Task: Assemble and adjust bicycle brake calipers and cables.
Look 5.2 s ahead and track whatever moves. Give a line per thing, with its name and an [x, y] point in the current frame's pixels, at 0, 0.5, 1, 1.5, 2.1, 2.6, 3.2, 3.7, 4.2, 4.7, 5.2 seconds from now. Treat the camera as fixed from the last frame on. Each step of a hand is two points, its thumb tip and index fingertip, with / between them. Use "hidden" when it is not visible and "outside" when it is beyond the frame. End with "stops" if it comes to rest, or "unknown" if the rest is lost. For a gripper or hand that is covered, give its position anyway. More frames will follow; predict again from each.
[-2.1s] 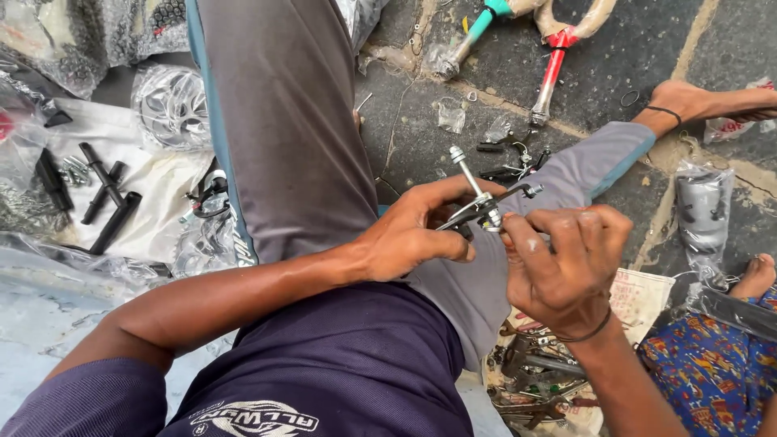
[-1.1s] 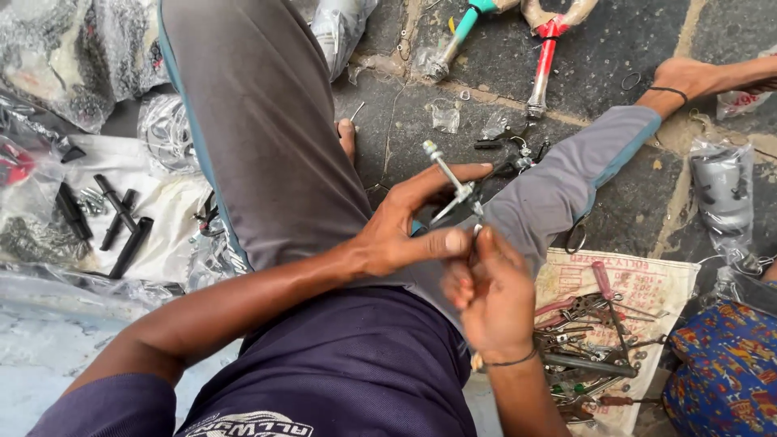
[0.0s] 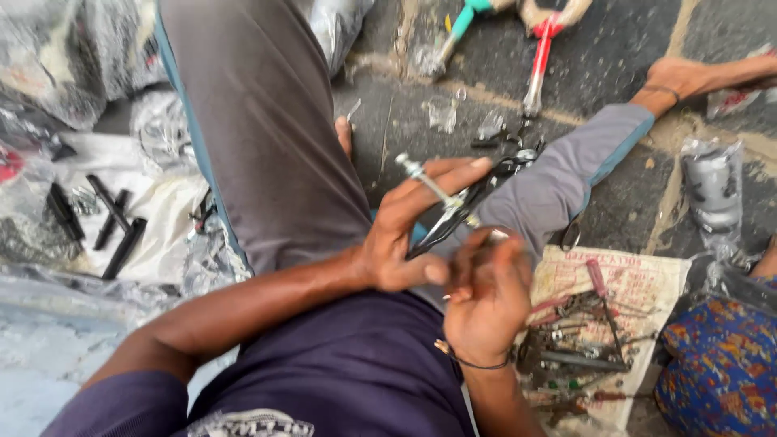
black brake caliper with long bolt: [456, 212] [449, 236] [461, 190] [422, 269] [385, 236] [379, 258] [389, 271] [404, 260] [412, 273] [400, 269] [388, 261]
small silver wrench: [488, 240] [508, 206] [479, 202] [445, 218] [403, 237] [390, 252] [403, 255] [446, 278] [455, 213] [464, 249] [463, 254]
left hand: [442, 293]/[473, 171] [399, 184]/[410, 162] [454, 179]/[476, 159] [418, 279]/[445, 247] [384, 255]/[399, 220] [394, 287]/[408, 251] [404, 301]/[408, 271] [410, 291]/[418, 239] [419, 290]/[427, 260] [409, 218]/[423, 255] [402, 204]/[414, 249]
right hand: [512, 231]/[471, 237] [483, 223]/[481, 212] [483, 218]/[479, 199] [468, 285]/[451, 280] [417, 254]/[413, 232] [418, 269]/[404, 245] [416, 264]/[416, 251] [445, 273]/[426, 282] [470, 256]/[449, 235] [469, 267]/[470, 241] [447, 335]/[435, 313]

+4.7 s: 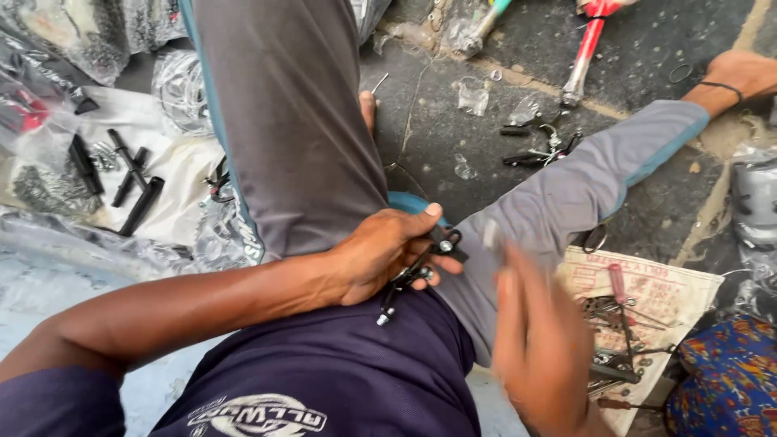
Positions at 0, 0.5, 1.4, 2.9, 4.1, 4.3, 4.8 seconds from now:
black brake caliper with long bolt: [425, 257] [414, 248] [441, 254] [433, 232] [418, 255] [426, 253] [403, 253]
small silver wrench: [495, 243] [495, 248] [493, 258] [465, 232] [439, 268] [442, 263] [440, 244]
left hand: [439, 206]/[450, 245] [433, 191]/[441, 238] [459, 210]/[465, 254] [439, 185]/[449, 226] [428, 200]/[430, 241] [436, 203]/[435, 246] [433, 210]/[441, 222]
right hand: [500, 262]/[503, 235] [468, 330]/[459, 306] [524, 247]/[513, 233] [465, 233]/[482, 237] [450, 273]/[439, 280] [447, 272]/[436, 281] [423, 251]/[447, 238]

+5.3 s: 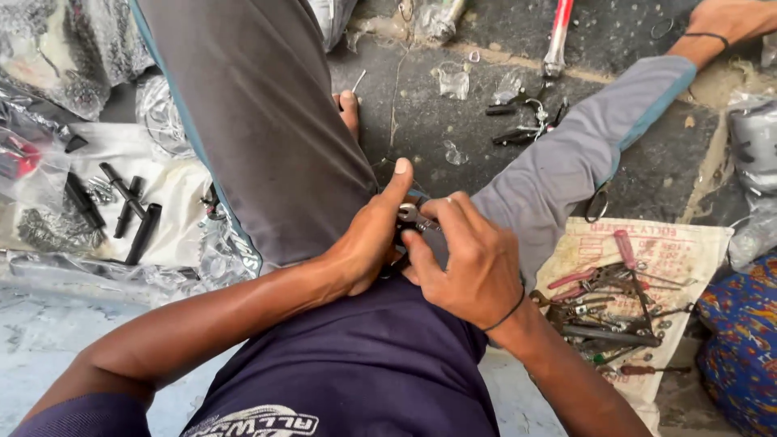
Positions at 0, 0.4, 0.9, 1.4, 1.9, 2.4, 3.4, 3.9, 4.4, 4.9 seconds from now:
black brake caliper with long bolt: [404, 228] [421, 232] [422, 238] [423, 236] [419, 238] [424, 237] [422, 237] [425, 239] [421, 236] [284, 201]
small silver wrench: [422, 221] [450, 221] [454, 244] [446, 242] [458, 218] [447, 267] [450, 239] [461, 219] [451, 241] hidden
left hand: [400, 165]/[432, 217] [393, 159]/[428, 200] [408, 177]/[438, 212] [410, 178]/[447, 222] [406, 182]/[441, 225] [410, 182]/[447, 217] [406, 186]/[443, 219] [417, 188]/[449, 230] [405, 193]/[440, 220] [196, 143]/[274, 151]
right hand: [419, 230]/[429, 215] [438, 227]/[441, 216] [441, 231]/[443, 218] [442, 233]/[446, 223] [482, 219]/[460, 199] [459, 265]/[458, 256] [461, 243]/[459, 246] [471, 226]/[479, 209] [444, 244]/[451, 249] [581, 209]/[569, 204]

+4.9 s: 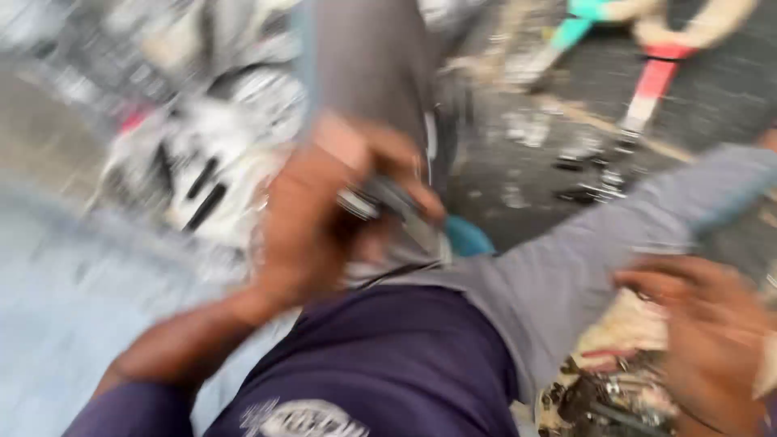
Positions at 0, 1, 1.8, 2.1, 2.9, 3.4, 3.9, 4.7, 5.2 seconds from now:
black brake caliper with long bolt: [382, 204] hidden hidden hidden [318, 217] stops
black brake caliper with red washer: [589, 158] [604, 188] [586, 190] [557, 172] [525, 248] [532, 228] [523, 243] [518, 235] [534, 276]
small silver wrench: hidden hidden hidden [644, 230] [625, 266] [611, 291] [658, 276] [662, 258] [745, 344]
left hand: [336, 137]/[395, 158] [395, 7]/[385, 18] [571, 147]/[566, 155] [588, 177]/[617, 157] [540, 273]/[551, 267] [544, 234]/[568, 227] [546, 292]/[577, 255] [528, 282]/[559, 238] [520, 330]/[583, 270]
right hand: [660, 280]/[645, 270] [586, 151]/[592, 174] [620, 216]/[602, 221] [672, 241]/[624, 238] [583, 307]/[590, 301] [589, 277]/[611, 265] [595, 253]/[638, 222] [628, 226]/[611, 234] [744, 284]/[697, 287]

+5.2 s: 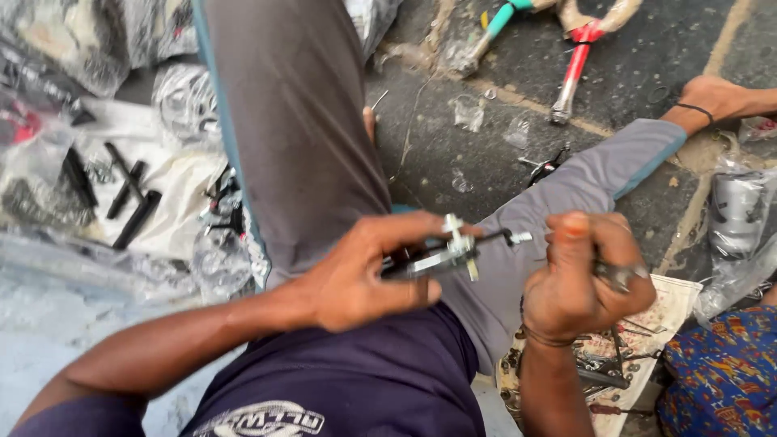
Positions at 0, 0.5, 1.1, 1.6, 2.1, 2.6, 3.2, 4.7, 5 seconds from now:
black brake caliper with red washer: [447, 250] [431, 221] [434, 207] [446, 211] [391, 156] [406, 151] [531, 40] [568, 86] [568, 102]
small silver wrench: [611, 273] [568, 218] [569, 207] [539, 210] [512, 213] [486, 216] stops
pink-handled pliers: [573, 310] [573, 310] [573, 310] [573, 310] [573, 310] [519, 329] [620, 315] [620, 240] [650, 239]
left hand: [430, 300]/[474, 235] [417, 249]/[449, 234] [421, 236]/[456, 207] [438, 244]/[465, 190] [379, 176]/[397, 160] [396, 180]/[412, 153] [524, 64]/[535, 48] [539, 140]/[601, 78] [530, 155]/[608, 88]
right hand: [600, 222]/[573, 233] [530, 176]/[525, 202] [530, 190]/[511, 202] [488, 225]/[495, 198] [541, 286]/[550, 292] [525, 308]/[514, 312] [577, 320]/[592, 305] [597, 234]/[544, 208] [607, 226]/[559, 204]

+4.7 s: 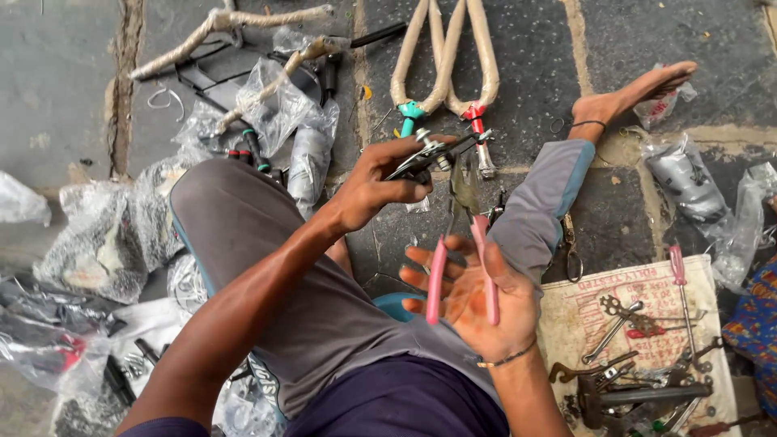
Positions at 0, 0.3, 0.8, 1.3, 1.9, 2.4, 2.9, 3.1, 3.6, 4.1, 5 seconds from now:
black brake caliper with red washer: [425, 155] [422, 165] [416, 166] [312, 113] [429, 245] [440, 251] [452, 248] [453, 248] [454, 246] [445, 239] [393, 201]
pink-handled pliers: [463, 237] [471, 227] [457, 208] [577, 266] [565, 318] stops
left hand: [421, 195]/[448, 143] [409, 206]/[449, 148] [401, 205]/[438, 151] [306, 155]/[311, 126] [419, 276]/[443, 228] [427, 270]/[443, 230] [430, 277]/[452, 230] [433, 275]/[454, 229] [432, 276]/[451, 226] [434, 268]/[445, 219] [398, 217]/[404, 201]
right hand: [500, 245]/[450, 240] [498, 235]/[452, 233] [443, 207]/[420, 228] [558, 257]/[564, 264] [472, 224]/[483, 224] [484, 244]/[485, 226] [503, 227]/[504, 257] [498, 228]/[505, 237] [497, 214]/[512, 239] [482, 215]/[501, 237] [501, 147]/[494, 171]

